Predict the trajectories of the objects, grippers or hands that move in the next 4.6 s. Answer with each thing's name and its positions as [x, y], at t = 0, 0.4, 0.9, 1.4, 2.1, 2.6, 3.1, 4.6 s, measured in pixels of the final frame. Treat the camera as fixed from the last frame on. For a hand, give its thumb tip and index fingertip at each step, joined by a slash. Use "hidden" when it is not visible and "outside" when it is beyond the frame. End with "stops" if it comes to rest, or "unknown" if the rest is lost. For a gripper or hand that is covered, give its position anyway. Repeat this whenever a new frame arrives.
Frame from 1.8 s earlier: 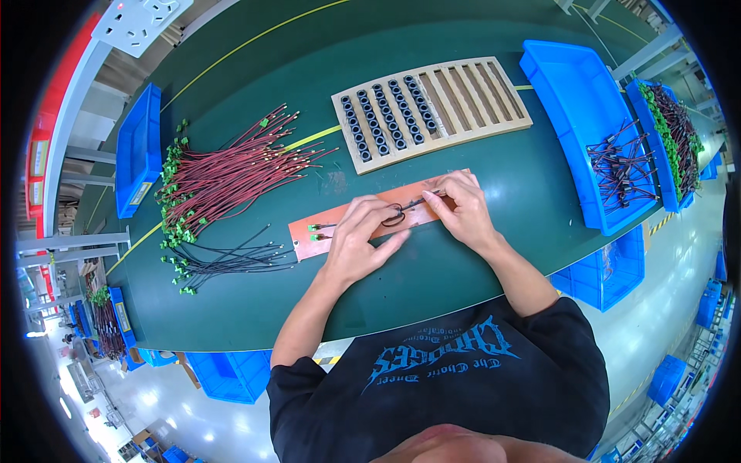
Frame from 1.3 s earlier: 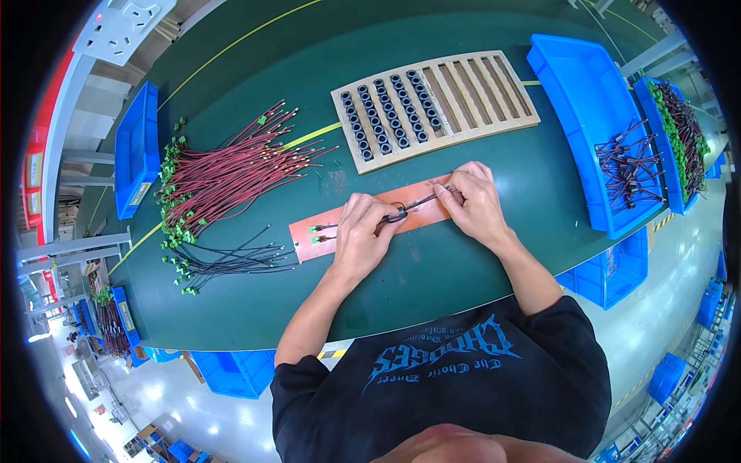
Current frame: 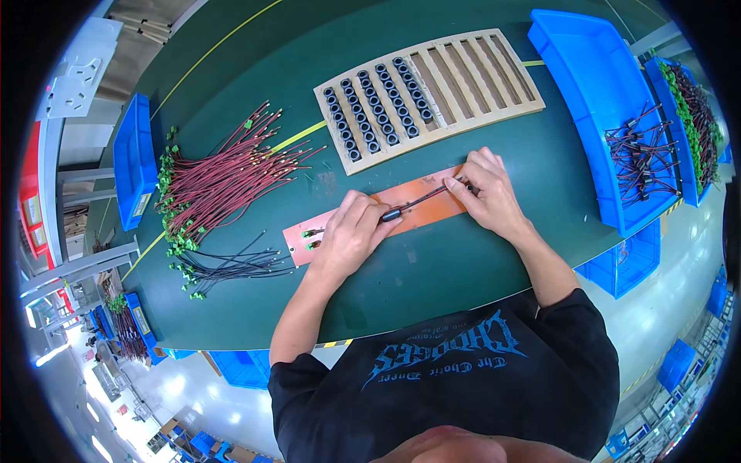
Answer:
left hand: [394, 221]/[386, 211] [397, 219]/[391, 208] [399, 219]/[394, 206] [399, 221]/[393, 207] [400, 222]/[399, 207] [402, 220]/[399, 200] [377, 207]/[375, 185] [377, 212]/[373, 195]
right hand: [452, 182]/[466, 186] [450, 186]/[467, 189] [448, 189]/[452, 182] [426, 214]/[427, 200] [419, 208]/[427, 204] [422, 204]/[429, 201] [420, 233]/[410, 205] [410, 216]/[403, 195]

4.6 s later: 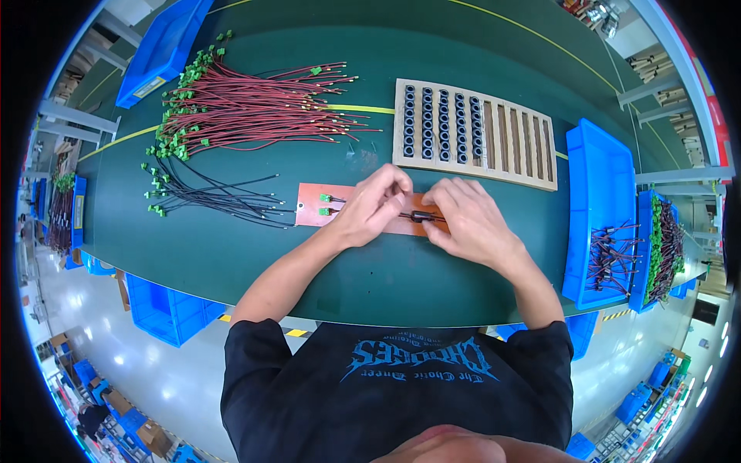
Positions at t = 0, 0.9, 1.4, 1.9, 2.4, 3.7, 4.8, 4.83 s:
red and black wire pair with ferrite core and green connectors: [420, 216] [416, 218] [423, 218] [433, 218] [447, 207] [447, 207] [423, 185] [426, 180]
left hand: [403, 208]/[408, 192] [415, 227]/[415, 215] [439, 216]/[447, 205] [443, 220]/[443, 215] [452, 209]/[444, 211] [447, 209]/[444, 207] [404, 168]/[411, 196] [409, 168]/[416, 196]
right hand: [430, 224]/[435, 204] [443, 224]/[458, 223] [456, 221]/[460, 223] [460, 222]/[468, 222] [477, 206]/[470, 201] [477, 199]/[467, 211] [484, 116]/[457, 139] [495, 116]/[468, 137]

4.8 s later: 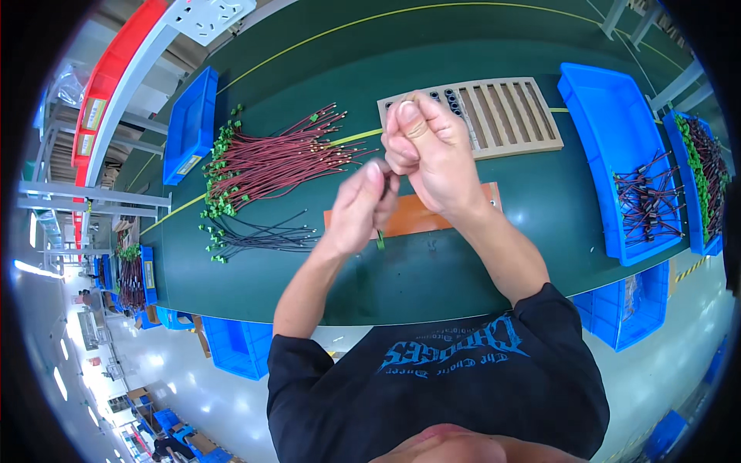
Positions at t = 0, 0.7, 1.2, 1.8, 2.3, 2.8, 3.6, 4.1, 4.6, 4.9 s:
red and black wire pair with ferrite core and green connectors: [388, 176] [442, 178] [436, 174] [438, 176] [428, 176] [402, 163] [434, 188] [433, 193] [411, 163] [422, 173]
left hand: [378, 172]/[402, 194] [438, 182]/[452, 166] [428, 171]/[447, 161] [433, 174]/[446, 165] [411, 159]/[441, 180] [389, 147]/[419, 167] [418, 170]/[445, 196] [406, 171]/[429, 209] [409, 160]/[429, 149] [420, 170]/[442, 162]
right hand: [406, 102]/[395, 129] [431, 102]/[418, 111] [438, 82]/[414, 90] [426, 92]/[401, 96] [429, 89]/[418, 117] [430, 90]/[414, 110] [432, 81]/[410, 89] [433, 102]/[457, 137] [435, 78]/[405, 90] [413, 110]/[405, 116]

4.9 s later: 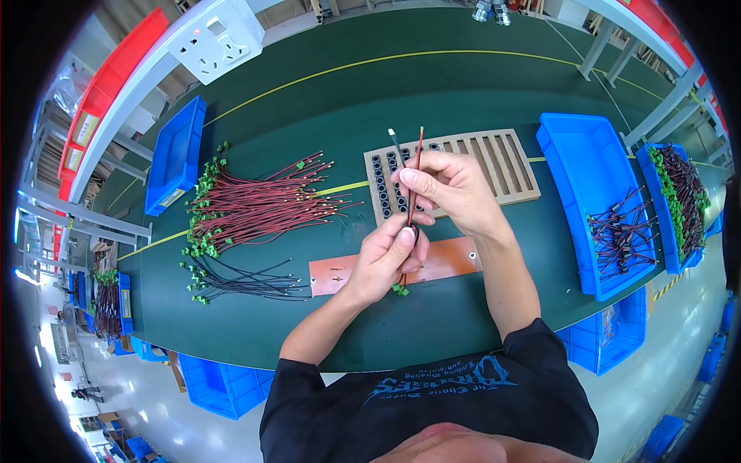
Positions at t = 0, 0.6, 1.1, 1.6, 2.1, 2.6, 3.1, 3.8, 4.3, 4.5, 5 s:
red and black wire pair with ferrite core and green connectors: [411, 233] [414, 235] [423, 218] [459, 167] [473, 161] [467, 170] [461, 175] [461, 178] stops
left hand: [408, 230]/[428, 220] [403, 226]/[432, 227] [418, 234]/[433, 223] [436, 272]/[448, 242] [443, 283]/[454, 270] [443, 292]/[460, 279] [440, 293]/[459, 281] [440, 293]/[458, 281] [441, 291]/[459, 282] [444, 287]/[462, 275] [441, 293]/[458, 285]
right hand: [406, 173]/[396, 177] [431, 147]/[418, 141] [436, 143]/[422, 147] [463, 122]/[459, 145] [482, 114]/[471, 133] [471, 121]/[461, 141] [463, 125]/[453, 146] [462, 126]/[451, 148] [462, 129]/[451, 150] [473, 124]/[458, 145] [475, 123]/[457, 138]

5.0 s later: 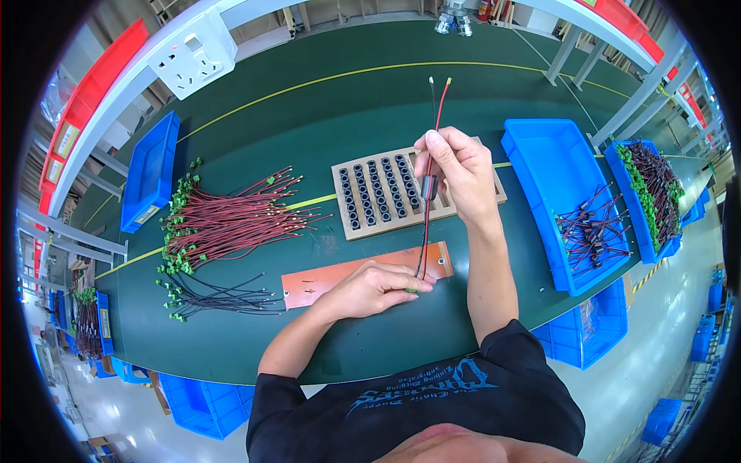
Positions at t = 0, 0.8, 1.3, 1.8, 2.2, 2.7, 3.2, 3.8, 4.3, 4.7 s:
red and black wire pair with ferrite core and green connectors: [428, 188] [417, 230] [381, 219] [378, 221] [376, 224] [363, 230] [382, 247] [380, 256] [390, 260] [394, 262]
left hand: [412, 299]/[429, 290] [406, 262]/[411, 241] [375, 239]/[381, 237] [374, 238]/[373, 241] [368, 237]/[374, 234] [344, 217]/[377, 232] [368, 228]/[401, 244] [364, 233]/[393, 252] [376, 238]/[401, 260] [380, 241]/[408, 262]
right hand: [436, 131]/[420, 146] [443, 129]/[420, 137] [376, 192]/[380, 206] [372, 196]/[378, 208] [369, 198]/[372, 208] [364, 195]/[352, 206] [385, 167]/[364, 179] [398, 153]/[406, 180] [402, 155]/[422, 191] [409, 155]/[421, 187]

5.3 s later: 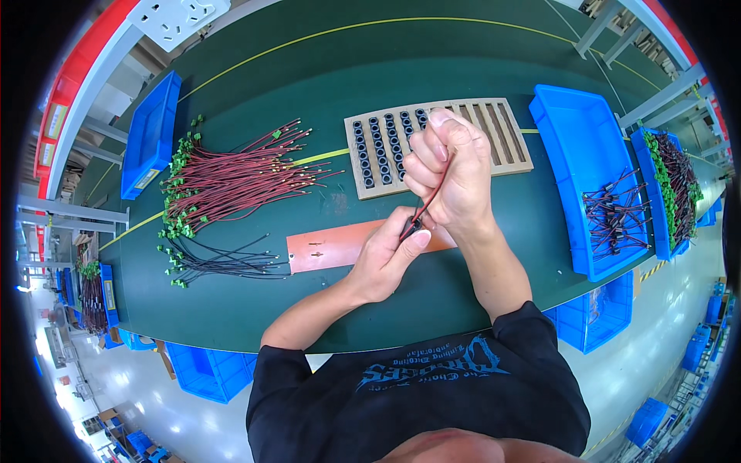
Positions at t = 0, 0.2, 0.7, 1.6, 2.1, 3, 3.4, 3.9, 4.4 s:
red and black wire pair with ferrite core and green connectors: [411, 229] [412, 229] [442, 264] [398, 210] [395, 211] [425, 155] [403, 163] [411, 178] [418, 161]
left hand: [425, 234]/[428, 225] [426, 236]/[427, 232] [447, 274]/[444, 270] [394, 207]/[417, 207] [375, 195]/[409, 198] [406, 233]/[409, 222] [407, 197]/[407, 194] [409, 193]/[419, 212] [420, 192]/[411, 179]
right hand: [435, 116]/[447, 153] [439, 115]/[450, 156] [511, 89]/[503, 119] [411, 119]/[381, 130] [400, 120]/[375, 127] [429, 87]/[405, 107] [407, 96]/[378, 114] [403, 104]/[393, 138] [424, 96]/[405, 124]

